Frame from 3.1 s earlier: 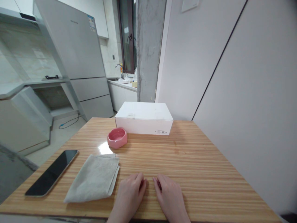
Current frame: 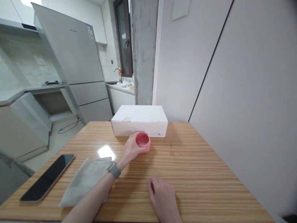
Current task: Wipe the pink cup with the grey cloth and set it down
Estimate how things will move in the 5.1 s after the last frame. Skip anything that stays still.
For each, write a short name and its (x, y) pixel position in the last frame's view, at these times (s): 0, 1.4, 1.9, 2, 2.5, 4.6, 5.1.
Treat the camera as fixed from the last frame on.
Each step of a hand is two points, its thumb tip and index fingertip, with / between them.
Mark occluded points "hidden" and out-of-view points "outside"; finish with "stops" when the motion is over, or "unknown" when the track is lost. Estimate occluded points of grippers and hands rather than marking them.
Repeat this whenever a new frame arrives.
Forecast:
pink cup: hidden (141, 143) (141, 143) (141, 143) (141, 143) (142, 156) (142, 154)
grey cloth: (86, 179) (123, 172) (149, 176) (149, 176) (153, 186) (148, 148) (136, 158)
right hand: (150, 181)/(150, 188) (150, 180)/(144, 178) (166, 170)/(154, 171) (166, 171)/(153, 174) (163, 177)/(150, 177) (152, 167)/(147, 149) (142, 187)/(132, 170)

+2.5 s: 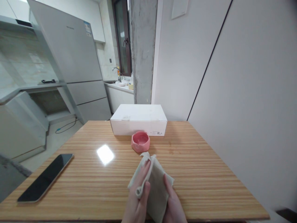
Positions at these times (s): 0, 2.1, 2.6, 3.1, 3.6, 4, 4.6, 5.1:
pink cup: (141, 142) (142, 155) (142, 153) (142, 150) (142, 148) (137, 157) (136, 156) (142, 151)
grey cloth: (153, 184) (152, 150) (142, 163) (144, 155) (151, 146) (147, 154) (147, 156) (152, 149)
left hand: (147, 183)/(147, 166) (140, 140)/(146, 139) unknown
right hand: (163, 175)/(150, 176) (152, 166)/(147, 148) (142, 185)/(132, 169) (144, 167)/(136, 155) (150, 159)/(143, 148) (145, 167)/(138, 156) (145, 170)/(138, 157) (149, 162)/(143, 154)

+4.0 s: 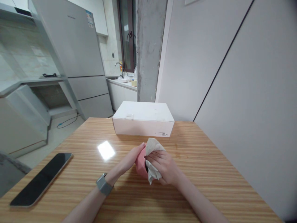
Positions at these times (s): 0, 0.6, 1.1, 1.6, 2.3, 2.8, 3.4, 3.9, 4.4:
pink cup: (142, 162) (141, 162) (148, 155) (149, 156) (151, 154) (144, 159) (152, 149) (148, 156) (147, 147)
grey cloth: (154, 160) (154, 163) (160, 155) (160, 155) (162, 154) (157, 161) (165, 148) (157, 159) (161, 156)
left hand: (146, 144)/(151, 145) (144, 141)/(155, 149) (145, 147)/(153, 149) (146, 148)/(154, 151) (148, 149)/(155, 145) (142, 141)/(153, 149) (149, 148)/(155, 141) (149, 146)/(154, 147) (136, 137)/(146, 137)
right hand: (152, 174)/(143, 161) (151, 177)/(143, 163) (157, 169)/(150, 159) (158, 168)/(151, 157) (159, 165)/(154, 160) (151, 172)/(146, 164) (159, 160)/(155, 156) (153, 170)/(146, 163) unknown

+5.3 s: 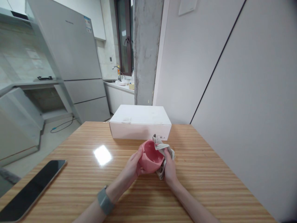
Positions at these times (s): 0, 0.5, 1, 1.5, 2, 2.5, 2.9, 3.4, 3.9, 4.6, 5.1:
pink cup: (151, 157) (150, 164) (147, 161) (148, 151) (146, 159) (148, 156) (146, 159) (148, 153) (145, 159) (146, 164) (147, 153)
grey cloth: (164, 154) (156, 150) (154, 147) (159, 146) (153, 146) (158, 149) (154, 147) (159, 146) (154, 145) (154, 148) (158, 146)
left hand: (143, 149)/(150, 147) (141, 146)/(150, 151) (140, 146)/(146, 149) (139, 146)/(145, 146) (140, 147)/(144, 152) (140, 147)/(146, 151) (139, 147)/(144, 150) (141, 148)/(146, 147) (139, 147)/(144, 150) (140, 148)/(146, 153) (142, 149)/(146, 145)
right hand: (163, 147)/(157, 144) (157, 147)/(151, 148) (153, 145)/(149, 146) (159, 144)/(154, 144) (155, 145)/(149, 148) (158, 146)/(153, 144) (155, 145)/(150, 147) (158, 146)/(154, 144) (155, 145)/(149, 146) (155, 147)/(150, 149) (158, 146)/(153, 144)

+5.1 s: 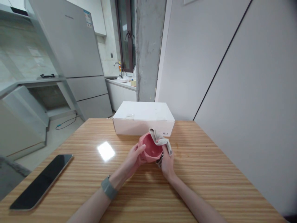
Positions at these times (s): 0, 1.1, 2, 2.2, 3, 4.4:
pink cup: (150, 148) hidden (153, 151) (151, 155) (150, 154) (149, 145)

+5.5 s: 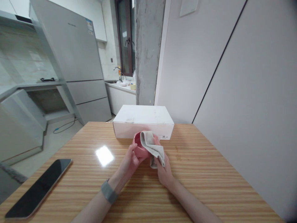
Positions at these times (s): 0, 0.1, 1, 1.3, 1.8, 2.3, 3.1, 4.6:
pink cup: (140, 146) (145, 148) (149, 149) (144, 145) (150, 154) (138, 136) (151, 157) (199, 150)
grey cloth: (153, 147) (153, 149) (158, 167) (156, 159) (163, 148) (142, 158) (171, 152) (218, 190)
left hand: (139, 144)/(142, 137) (141, 145)/(146, 139) (152, 163)/(142, 134) (149, 154)/(132, 132) (152, 155)/(139, 139) (138, 146)/(146, 143) (142, 148)/(153, 150) (208, 165)/(195, 138)

